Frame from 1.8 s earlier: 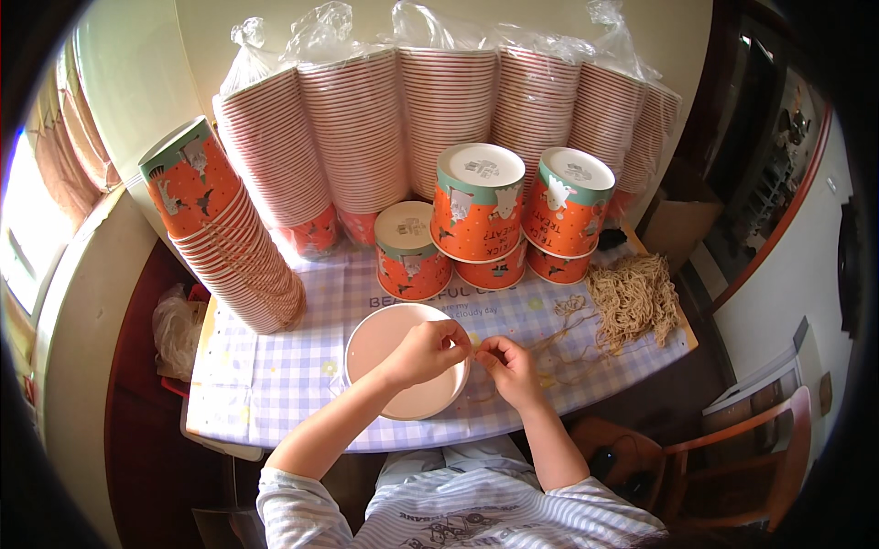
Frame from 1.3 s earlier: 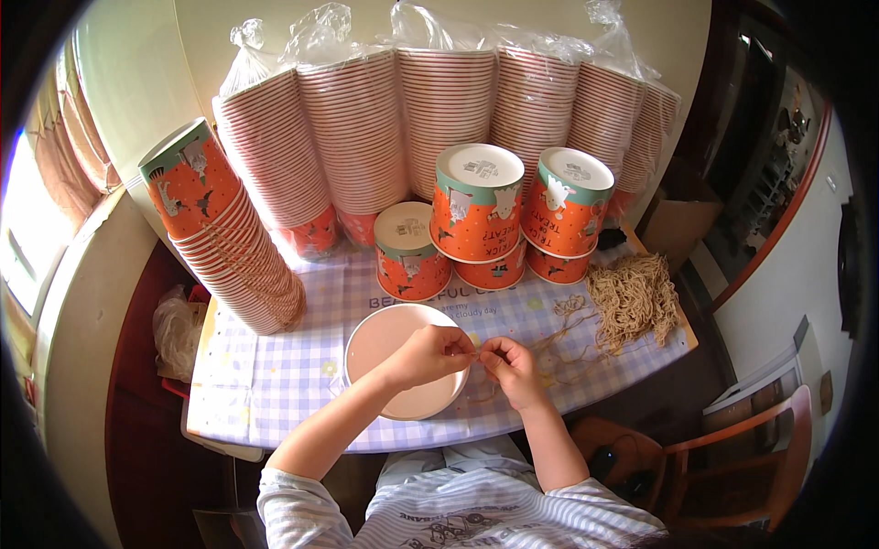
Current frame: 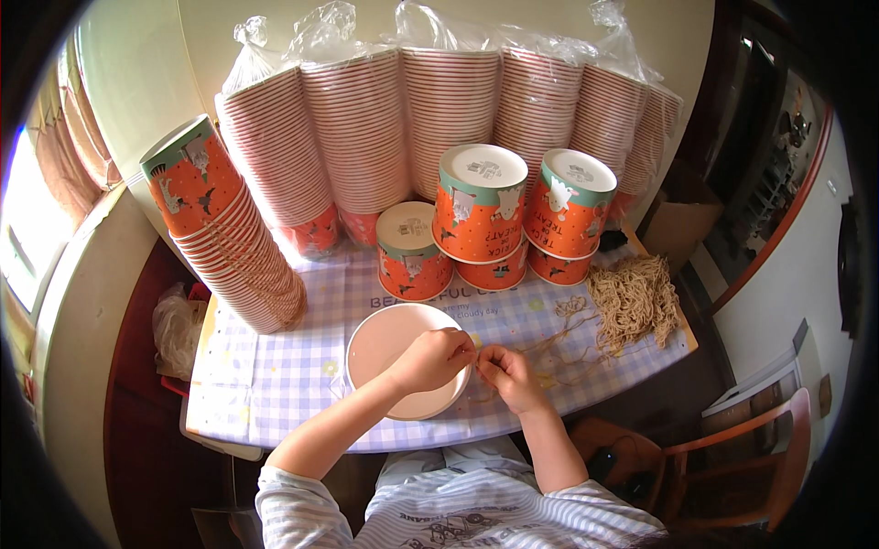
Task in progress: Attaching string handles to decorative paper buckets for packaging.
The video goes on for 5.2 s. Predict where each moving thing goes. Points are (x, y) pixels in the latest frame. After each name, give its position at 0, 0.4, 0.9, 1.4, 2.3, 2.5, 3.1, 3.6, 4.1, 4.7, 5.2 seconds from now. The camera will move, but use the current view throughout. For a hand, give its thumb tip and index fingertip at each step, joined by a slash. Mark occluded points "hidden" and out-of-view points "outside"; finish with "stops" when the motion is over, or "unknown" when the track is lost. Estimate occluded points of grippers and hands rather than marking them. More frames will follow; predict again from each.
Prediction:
orange paper bucket with white inside: (402, 360) (402, 360) (402, 360) (402, 360) (426, 339) (424, 340) (425, 339) (423, 337) (425, 332) stops
piece of tan twine: (477, 354) (485, 354) (488, 360) (483, 362) (451, 405) (452, 406) (453, 405) (450, 398) (452, 395) (453, 403) (511, 403)
left hand: (472, 356)/(469, 355) (472, 355)/(474, 350) (478, 365)/(479, 358) (475, 376)/(474, 361) (452, 424)/(447, 416) (452, 418)/(449, 415) (452, 415)/(451, 409) (451, 405)/(450, 403) (446, 383)/(446, 388) (445, 389)/(445, 390) (369, 366)/(377, 342)
right hand: (477, 363)/(479, 367) (494, 355)/(492, 352) (491, 361)/(500, 349) (489, 367)/(492, 364) (454, 421)/(454, 418) (453, 419)/(461, 413) (458, 420)/(463, 416) (458, 422)/(462, 422) (459, 424)/(460, 425) (466, 438)/(468, 432) (585, 441)/(576, 446)

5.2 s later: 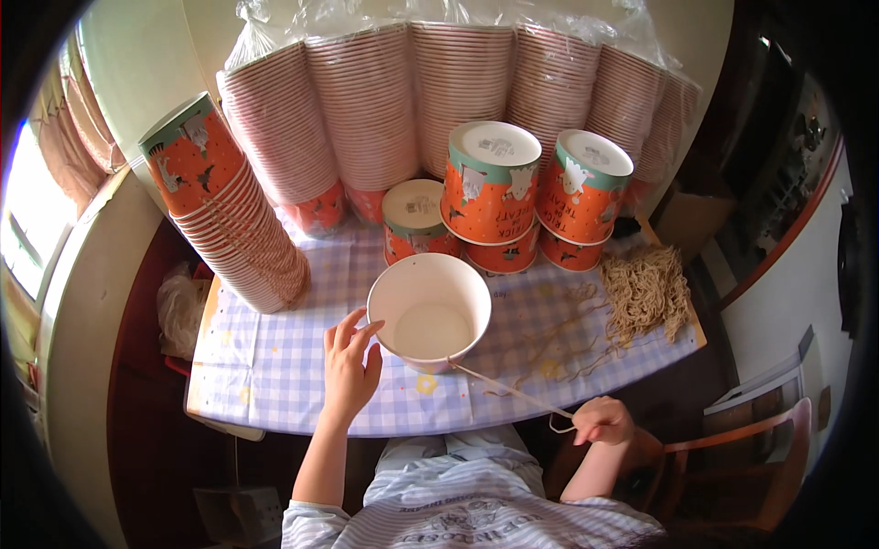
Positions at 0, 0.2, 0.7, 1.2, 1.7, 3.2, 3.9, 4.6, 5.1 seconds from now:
orange paper bucket with white inside: (429, 312) (431, 315) (446, 333) (445, 334) (440, 334) (469, 342) (476, 341) stops
piece of tan twine: (515, 393) (549, 380) (496, 421) (477, 426) (468, 397) (409, 315) (421, 335) (436, 344) (436, 346)
left hand: (370, 349)/(379, 325) (390, 361)/(397, 353) (496, 440)/(493, 420) (471, 437)/(472, 427) (463, 417)/(461, 389) (393, 378)/(389, 380) (416, 357)/(421, 350) (428, 354)/(431, 346) (430, 357)/(430, 347)
right hand: (589, 436)/(579, 440) (650, 401)/(629, 419) (564, 394)/(543, 421) (536, 398)/(508, 426) (531, 351)/(500, 389) (400, 308)/(387, 323) (428, 320)/(431, 325) (449, 344)/(442, 345) (449, 348)/(443, 346)

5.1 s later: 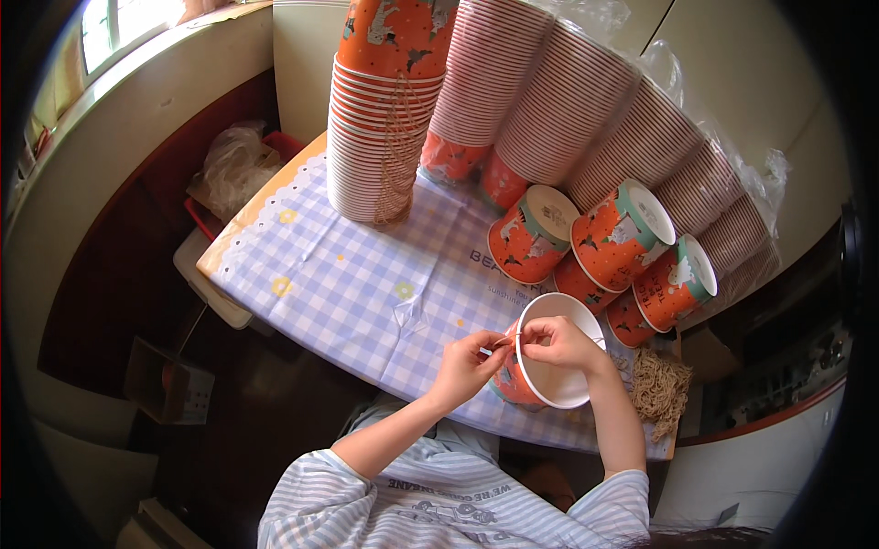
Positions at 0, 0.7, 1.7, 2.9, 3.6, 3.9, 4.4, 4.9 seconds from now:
piece of tan twine: (514, 342) (514, 339) (535, 325) (499, 326) (506, 326) stops
left hand: (506, 349)/(508, 340) (501, 342)/(500, 340) (520, 336)/(520, 334) (487, 314)/(482, 311) (503, 328)/(506, 320) (506, 332)/(506, 329) (500, 332)/(502, 331) (501, 327)/(501, 326)
right hand: (523, 350)/(516, 345) (529, 341)/(526, 341) (550, 309)/(547, 314) (509, 329)/(511, 325) (513, 330)/(512, 324) (513, 331)/(512, 325) (532, 333)/(515, 319) (516, 339)/(522, 337)

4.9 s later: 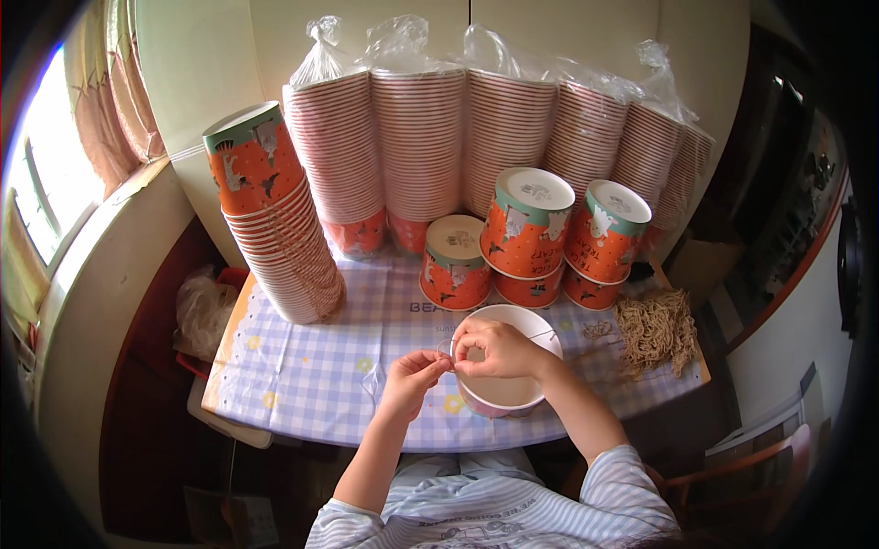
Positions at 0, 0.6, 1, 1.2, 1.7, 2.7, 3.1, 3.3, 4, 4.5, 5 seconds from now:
left hand: (445, 360)/(446, 359) (449, 357)/(452, 358) (448, 360)/(449, 361) (445, 360)/(452, 356) (442, 359)/(442, 359) (444, 359)/(442, 359) (445, 362)/(441, 362) (444, 362)/(440, 361) (436, 354)/(439, 349) (428, 351)/(431, 348) (426, 348)/(429, 346)
right hand: (461, 365)/(466, 361) (460, 378)/(463, 374) (460, 376)/(456, 374) (460, 365)/(452, 360) (457, 361)/(454, 353) (457, 359)/(454, 351) (457, 354)/(462, 350) (455, 353)/(462, 349) (451, 356)/(457, 349) stops

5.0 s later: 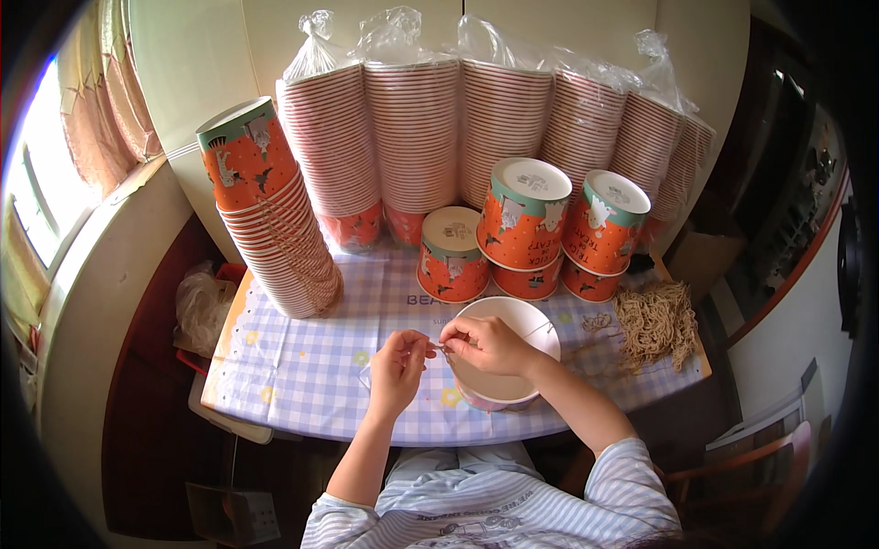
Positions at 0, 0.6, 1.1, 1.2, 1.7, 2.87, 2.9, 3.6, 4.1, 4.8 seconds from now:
piece of tan twine: (441, 347) (448, 341) (453, 346) (453, 345) (457, 347) (458, 342) (459, 342) (463, 344) (464, 339) (458, 344)
left hand: (421, 342)/(424, 340) (439, 339)/(442, 334) (455, 355)/(452, 350) (452, 352)/(450, 352) (450, 353)/(448, 354) (454, 349)/(452, 342) (454, 349)/(452, 342) (458, 346)/(461, 347) (457, 341)/(459, 342) (451, 344)/(457, 348)
right hand: (450, 343)/(446, 339) (450, 346)/(447, 343) (455, 337)/(453, 337) (457, 337)/(454, 338) (464, 342)/(460, 342) (465, 350)/(467, 342) (465, 349)/(468, 342) (469, 346)/(473, 341) (469, 348)/(466, 335) (468, 350)/(467, 343)

